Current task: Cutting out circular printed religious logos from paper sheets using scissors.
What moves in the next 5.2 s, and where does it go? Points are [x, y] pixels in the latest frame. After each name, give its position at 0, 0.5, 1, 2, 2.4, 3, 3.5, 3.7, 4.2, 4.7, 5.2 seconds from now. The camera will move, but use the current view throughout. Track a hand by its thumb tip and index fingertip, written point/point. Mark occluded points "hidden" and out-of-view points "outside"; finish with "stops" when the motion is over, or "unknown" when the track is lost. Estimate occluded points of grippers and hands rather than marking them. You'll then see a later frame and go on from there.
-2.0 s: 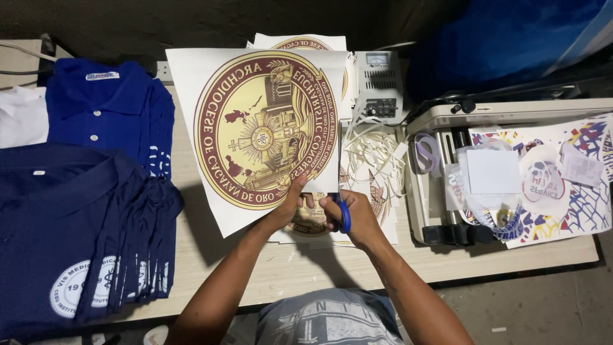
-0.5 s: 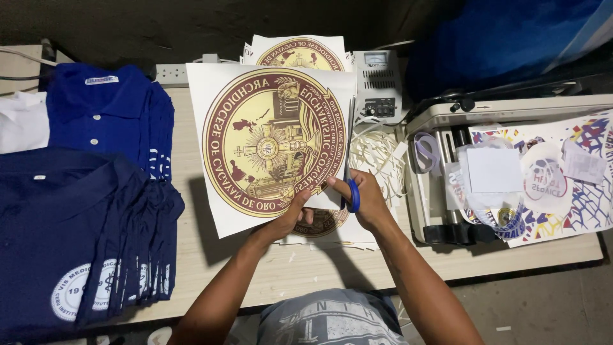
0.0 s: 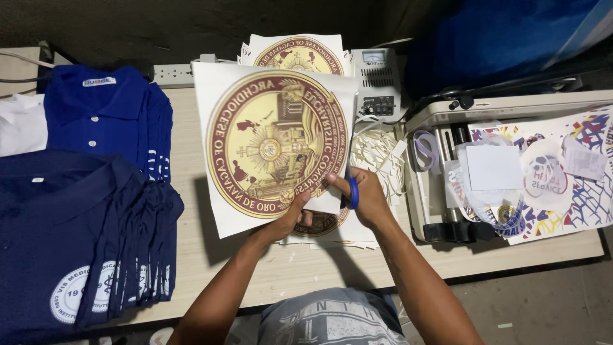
blue-handled scissors: [350, 172] [354, 165] [388, 153] [366, 91] [377, 113] [384, 186] [365, 211] [361, 203] [383, 170] [391, 160] [368, 183]
paper sheet with round logo: [276, 144] [280, 151] [294, 163] [296, 66] [298, 74] stops
paper sheet with round logo: [318, 225] [318, 225] [318, 225] [318, 225] [318, 225] [307, 189] [296, 199] [291, 204] [281, 161] [280, 166] [247, 147]
left hand: [310, 192]/[316, 208] [312, 199]/[318, 215] [294, 213]/[302, 208] [269, 198]/[273, 189] [276, 226]/[274, 212] [278, 219]/[281, 211] [257, 214]/[265, 206] [245, 224]/[253, 220] [265, 229]/[264, 210] [291, 212]/[314, 199] [287, 181]/[300, 177]
right hand: [328, 177]/[328, 183] [332, 167]/[329, 169] [365, 164]/[365, 168] [348, 100]/[353, 101] [360, 118]/[360, 124] [368, 194]/[368, 197] [356, 215]/[353, 226] [350, 214]/[342, 218] [359, 186]/[369, 192] [363, 175]/[368, 174] [351, 199]/[351, 191]

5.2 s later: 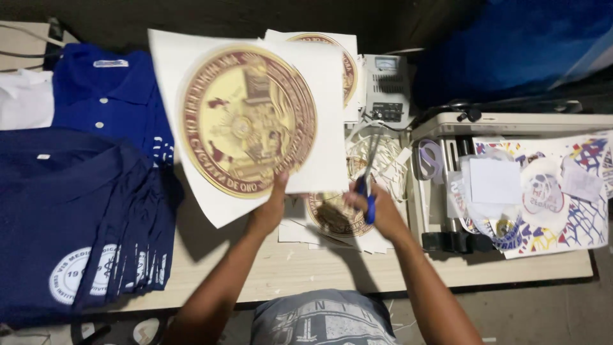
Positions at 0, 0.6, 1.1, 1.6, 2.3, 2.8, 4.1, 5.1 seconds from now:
blue-handled scissors: [367, 180] [326, 210] [328, 208] [330, 205] [335, 194] [340, 194] [346, 184] [351, 175]
paper sheet with round logo: [249, 120] [230, 100] [235, 98] [245, 98] [252, 107] [260, 117] [268, 133] [276, 146]
left hand: [286, 172]/[299, 169] [281, 156]/[296, 148] [286, 157]/[303, 149] [289, 162]/[306, 170] [296, 168]/[310, 177] [299, 177]/[311, 187] [303, 190]/[317, 203] [308, 201]/[318, 207]
right hand: [349, 195]/[349, 188] [311, 231]/[313, 229] [313, 228]/[315, 230] [314, 223]/[318, 229] [316, 210]/[320, 217] [321, 202]/[323, 210] [325, 188]/[323, 194] [329, 180]/[327, 182]

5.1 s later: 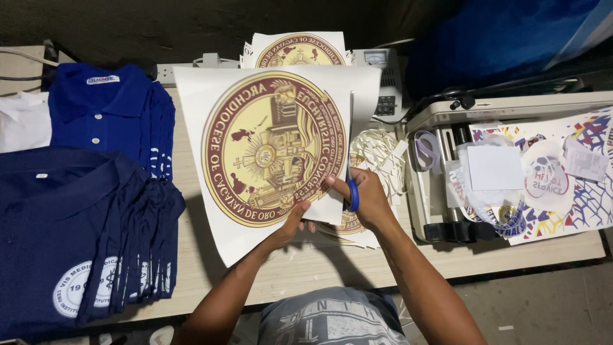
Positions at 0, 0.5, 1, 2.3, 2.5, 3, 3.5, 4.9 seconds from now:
blue-handled scissors: [350, 172] [357, 162] [360, 162] [356, 175] [340, 203] [330, 202] [332, 201] [339, 190]
paper sheet with round logo: [273, 148] [281, 159] [283, 157] [267, 129] [239, 114] [241, 104] [244, 101] [256, 114]
left hand: [309, 201]/[319, 207] [313, 211]/[322, 219] [310, 213]/[318, 219] [304, 180]/[313, 175] [286, 163]/[292, 150] [292, 159]/[298, 152] [293, 157]/[300, 150] [303, 169]/[313, 175]
right hand: [328, 179]/[326, 181] [333, 167]/[330, 169] [338, 167]/[337, 169] [341, 187]/[340, 183] [325, 221]/[326, 214] [316, 223]/[318, 223] [318, 219]/[320, 223] [320, 205]/[326, 213]

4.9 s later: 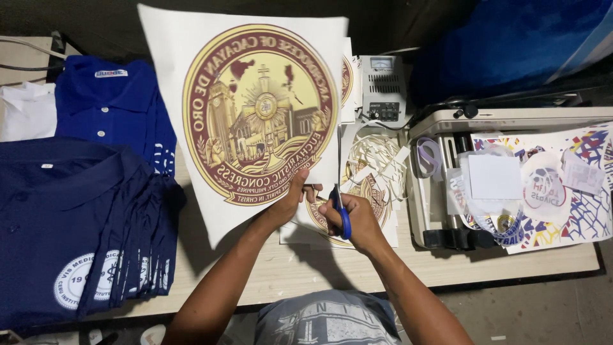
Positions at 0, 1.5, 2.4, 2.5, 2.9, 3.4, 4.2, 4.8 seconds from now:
blue-handled scissors: [340, 192] [348, 178] [355, 170] [355, 170] [362, 162] [399, 147] [373, 155] [332, 211]
paper sheet with round logo: [261, 114] [273, 129] [281, 140] [283, 141] [292, 149] [291, 139] [290, 146] [234, 109]
left hand: [305, 170]/[315, 176] [310, 184]/[321, 189] [313, 195]/[323, 198] [313, 195]/[323, 199] [315, 203]/[325, 209] [289, 209]/[299, 201] [324, 202]/[332, 187] [287, 160]/[290, 155]
right hand: [321, 207]/[327, 215] [327, 184]/[326, 189] [332, 175]/[331, 176] [332, 174]/[332, 179] [338, 164]/[334, 163] [379, 156]/[372, 161] [347, 167]/[352, 168] [317, 231]/[318, 225]

